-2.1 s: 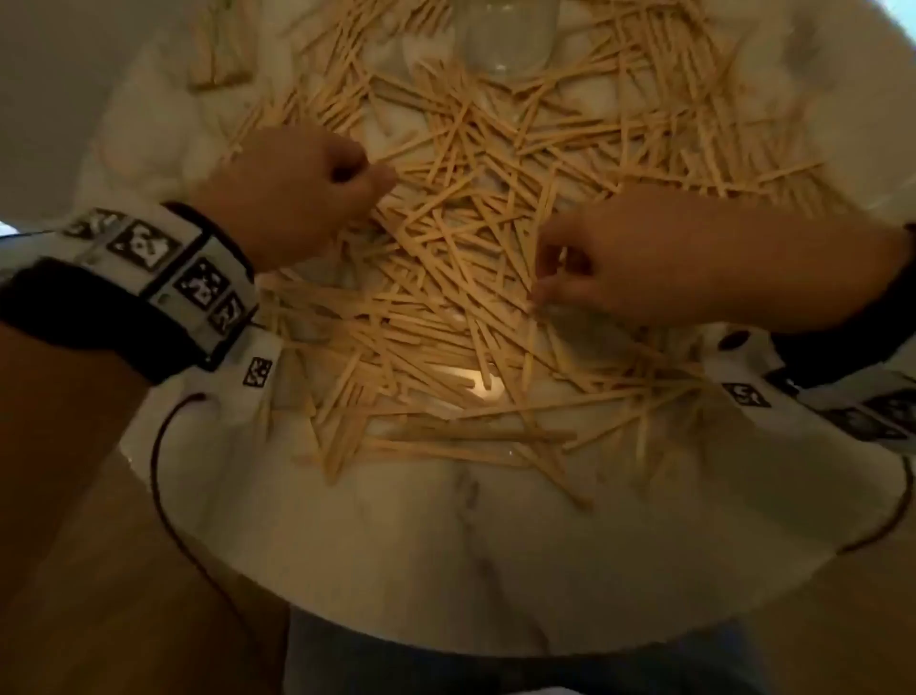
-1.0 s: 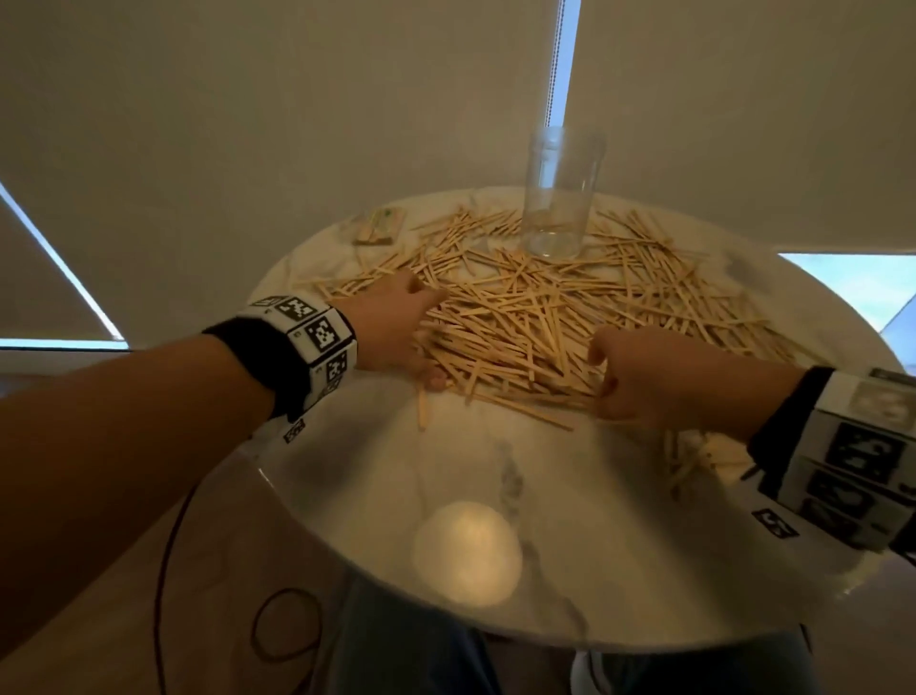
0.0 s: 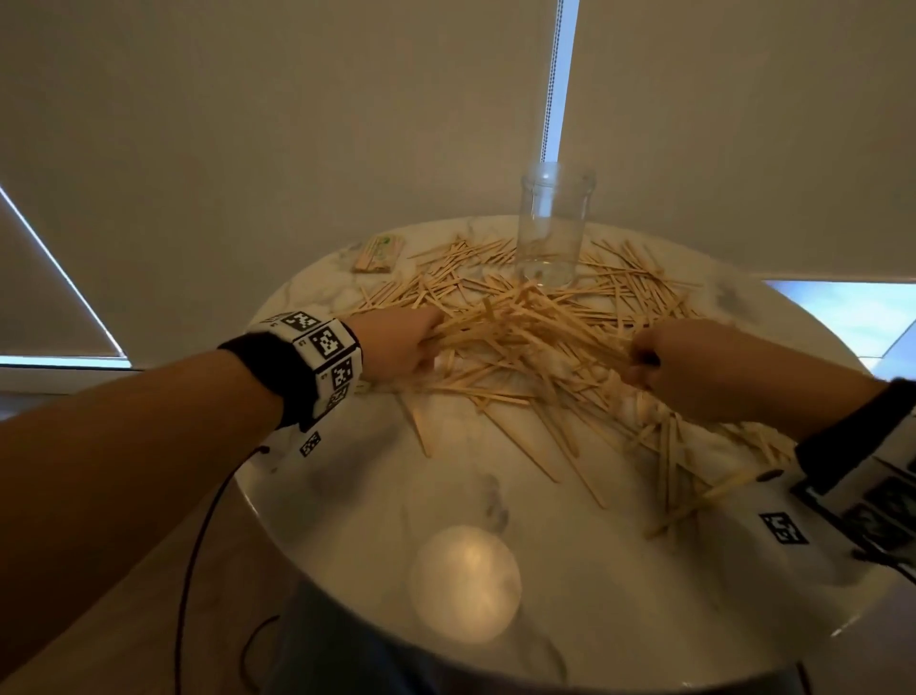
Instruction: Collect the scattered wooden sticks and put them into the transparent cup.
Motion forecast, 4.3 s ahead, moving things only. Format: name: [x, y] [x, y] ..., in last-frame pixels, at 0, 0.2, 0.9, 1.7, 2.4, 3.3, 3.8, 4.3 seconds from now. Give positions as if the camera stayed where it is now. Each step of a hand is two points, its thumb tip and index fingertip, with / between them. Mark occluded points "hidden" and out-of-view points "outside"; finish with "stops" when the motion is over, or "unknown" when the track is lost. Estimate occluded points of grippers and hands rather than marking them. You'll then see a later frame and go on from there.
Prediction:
bundle of wooden sticks: [518, 327] [494, 283] [505, 247] [516, 223] [431, 208] [550, 264] [571, 256] [496, 216]
left hand: [429, 348]/[429, 348] [436, 321]/[435, 330] [525, 228]/[513, 269] [524, 223]/[540, 242] [431, 170]/[446, 190] [566, 282]/[557, 313] [595, 275]/[577, 305] [525, 210]/[527, 240]
right hand: [623, 370]/[632, 386] [632, 341]/[638, 362] [509, 313]/[508, 330] [545, 198]/[555, 181] [524, 356]/[529, 374] [572, 185]/[586, 186] [600, 175]/[590, 149] [503, 309]/[517, 296]

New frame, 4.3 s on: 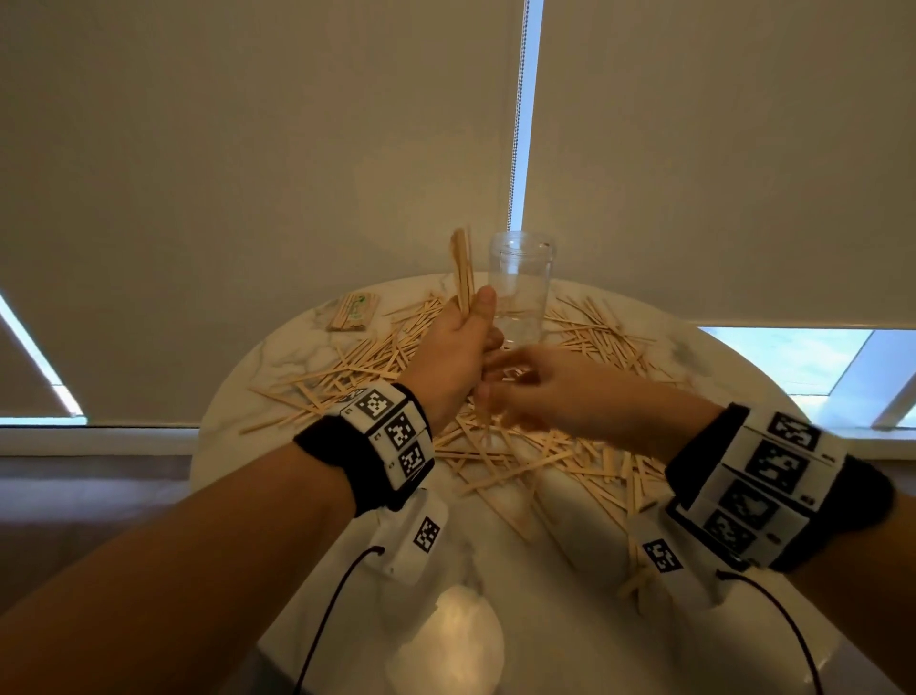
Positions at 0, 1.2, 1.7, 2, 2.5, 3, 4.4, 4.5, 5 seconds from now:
bundle of wooden sticks: [465, 294] [517, 384] [527, 375] [522, 372] [561, 218] [517, 281] [523, 300] stops
left hand: [491, 289]/[494, 315] [545, 339]/[516, 371] [532, 343]/[521, 365] [517, 329]/[484, 370] [505, 268]/[481, 263] [539, 269]/[513, 248] [448, 418]/[410, 404] [439, 413]/[409, 405] [424, 403]/[405, 414]
right hand: [473, 382]/[486, 365] [521, 397]/[539, 404] [530, 380]/[542, 370] [498, 395]/[538, 387] [576, 193]/[600, 229] [508, 239]/[517, 246] [589, 450]/[625, 454] [602, 447]/[628, 455] [638, 445]/[645, 453]

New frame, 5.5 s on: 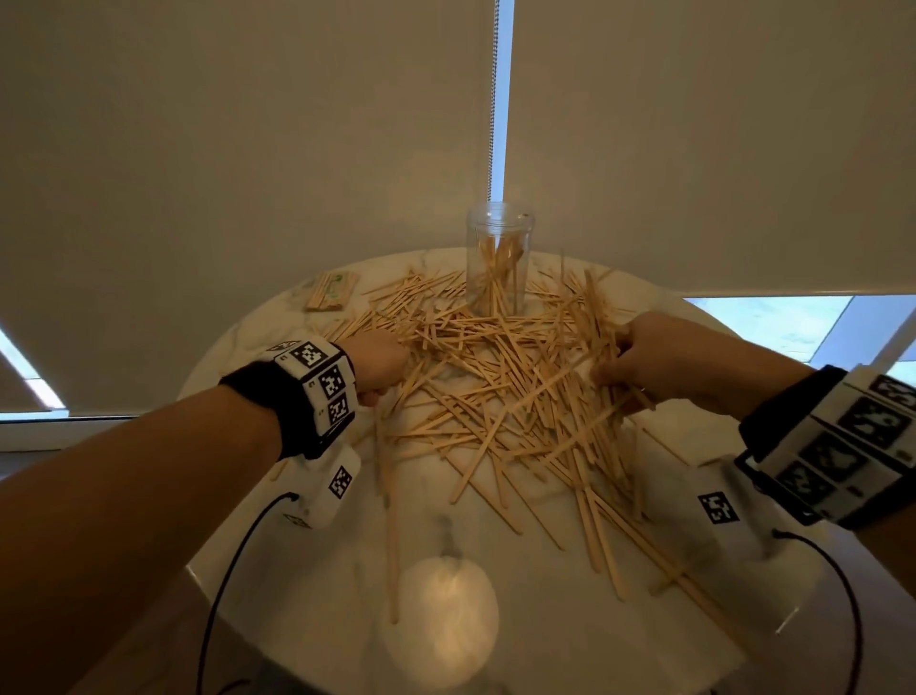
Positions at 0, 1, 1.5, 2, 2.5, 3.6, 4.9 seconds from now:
bundle of wooden sticks: [604, 358] [484, 297] [424, 283] [435, 272] [428, 272] [449, 260] [468, 346]
left hand: [392, 366]/[397, 374] [478, 267]/[505, 301] [432, 258]/[434, 267] [436, 253]/[453, 273] [438, 236]/[445, 263] [463, 263]/[468, 290] [518, 300]/[517, 300]
right hand: [595, 372]/[597, 381] [483, 322]/[485, 342] [477, 326]/[465, 314] [431, 378]/[447, 353] [446, 354]/[464, 370] [493, 276]/[491, 289] [510, 260]/[536, 304]

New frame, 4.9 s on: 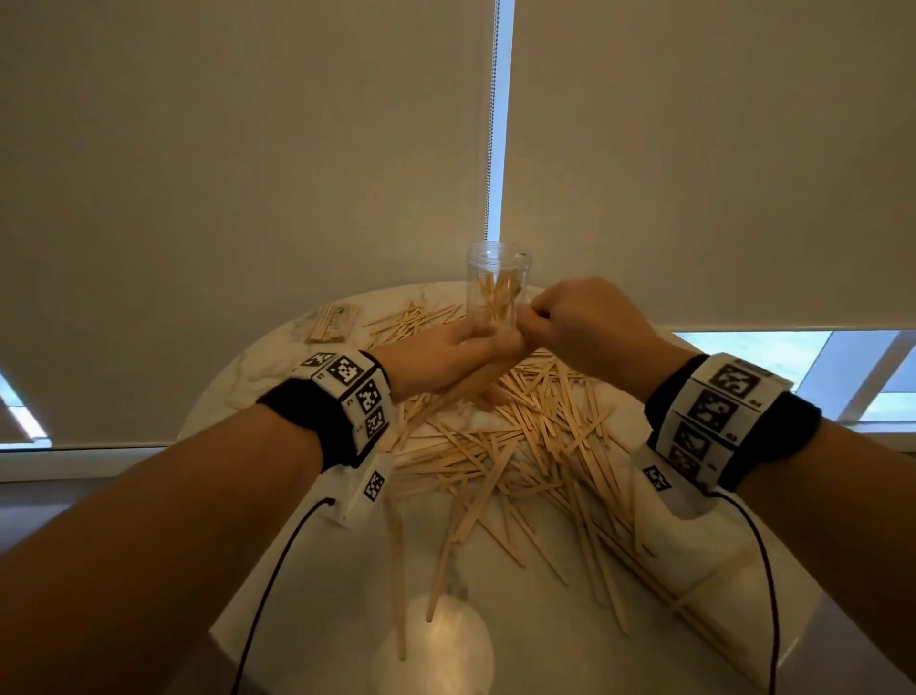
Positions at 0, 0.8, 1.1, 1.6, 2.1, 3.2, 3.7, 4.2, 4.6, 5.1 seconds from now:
bundle of wooden sticks: [472, 381] [486, 330] [487, 328] [512, 285] [498, 264] hidden hidden hidden hidden hidden
bundle of wooden sticks: hidden hidden hidden hidden hidden hidden [586, 489] [566, 462] [577, 459] [601, 401]
left hand: [520, 339]/[517, 338] [486, 294]/[493, 313] [483, 299]/[489, 314] [462, 261]/[481, 297] [527, 280]/[486, 273] [512, 426]/[473, 428] [475, 478]/[457, 466] [457, 461]/[446, 437] [456, 444]/[457, 429] [451, 419]/[450, 415]
right hand: [512, 301]/[536, 342] [507, 289]/[529, 284] [502, 287]/[531, 308] [541, 253]/[554, 298] [492, 245]/[515, 243] [571, 359]/[608, 377] [542, 477]/[626, 503] [541, 468]/[579, 469] [576, 464]/[584, 465] [593, 415]/[598, 415]

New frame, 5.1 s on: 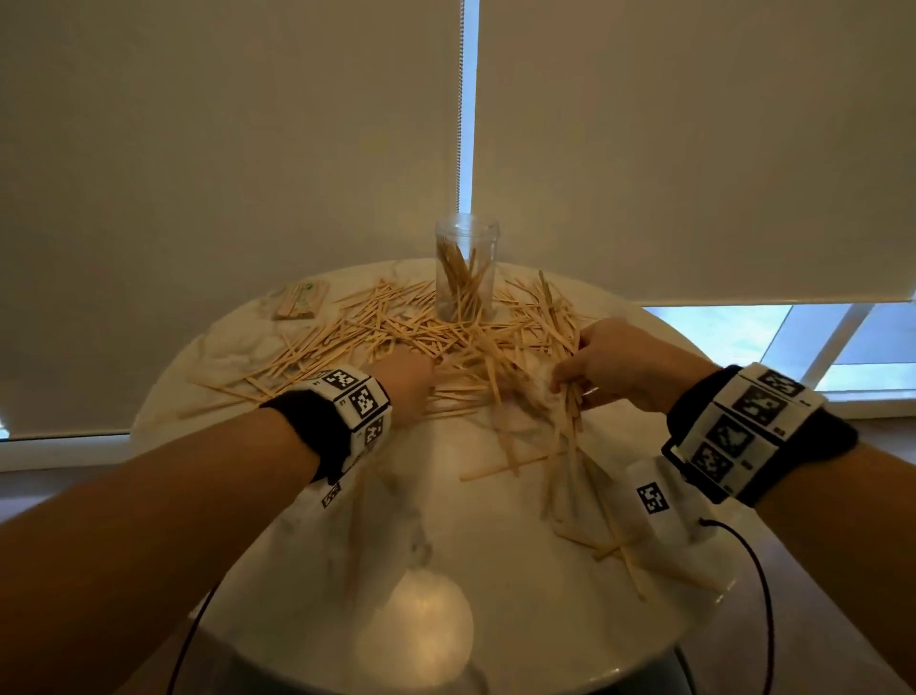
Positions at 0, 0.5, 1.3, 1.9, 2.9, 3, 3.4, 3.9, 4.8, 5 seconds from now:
bundle of wooden sticks: [564, 365] [492, 323] [407, 275] [451, 276] [483, 279] [488, 288] [433, 276] [442, 286] [474, 320] [487, 315]
left hand: [418, 388]/[418, 385] [484, 282]/[465, 351] [408, 246]/[422, 262] [462, 272]/[488, 298] [496, 282]/[502, 310] [515, 295]/[508, 323] [443, 245]/[456, 261] [446, 268]/[476, 283] [452, 250]/[464, 283] [475, 243]/[469, 270]
right hand: [556, 380]/[561, 379] [485, 344]/[483, 340] [453, 368]/[455, 356] [487, 267]/[489, 260] [477, 209]/[501, 174] [483, 218]/[478, 210] [447, 266]/[478, 229] [445, 359]/[440, 342] [496, 351]/[520, 363] [506, 347]/[525, 354]

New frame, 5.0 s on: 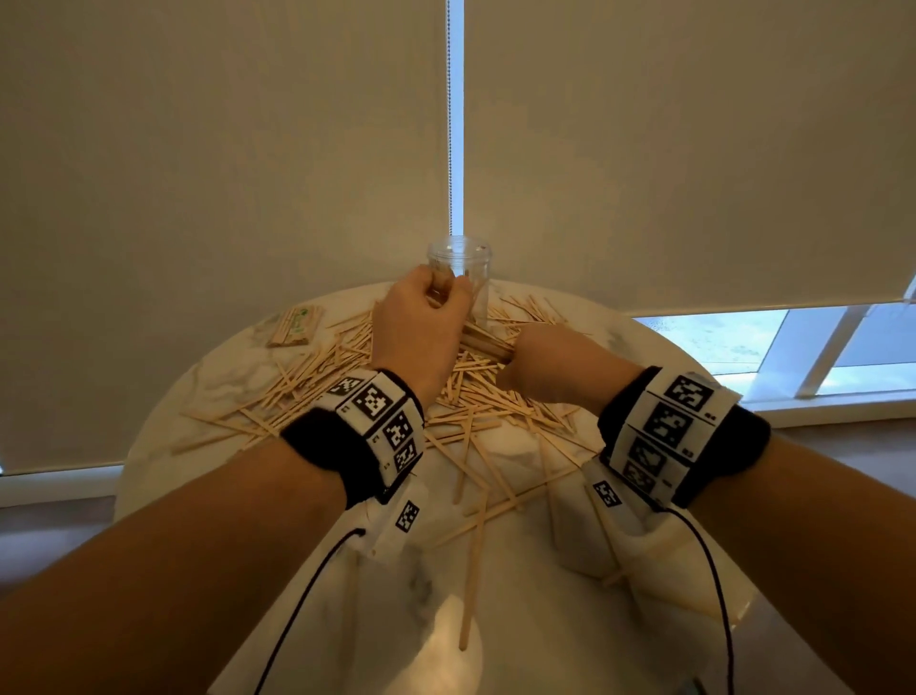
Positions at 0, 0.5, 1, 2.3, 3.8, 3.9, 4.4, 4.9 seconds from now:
bundle of wooden sticks: [481, 341] [492, 359] [483, 346] [466, 238] hidden hidden hidden hidden
small bunch of wooden sticks: hidden hidden hidden hidden [483, 521] [486, 522] [508, 493] [510, 486]
left hand: [465, 271]/[461, 297] [507, 325]/[467, 372] [433, 284]/[415, 306] [468, 271]/[416, 247] [504, 553]/[453, 539] [508, 586]/[459, 563] [476, 484]/[466, 479] [467, 497]/[464, 477]
right hand: [502, 372]/[521, 379] [492, 377]/[517, 365] [526, 342]/[537, 357] [462, 219]/[493, 212] [584, 468]/[598, 428] [630, 543]/[627, 466] [585, 524]/[588, 517] [559, 520]/[579, 524]

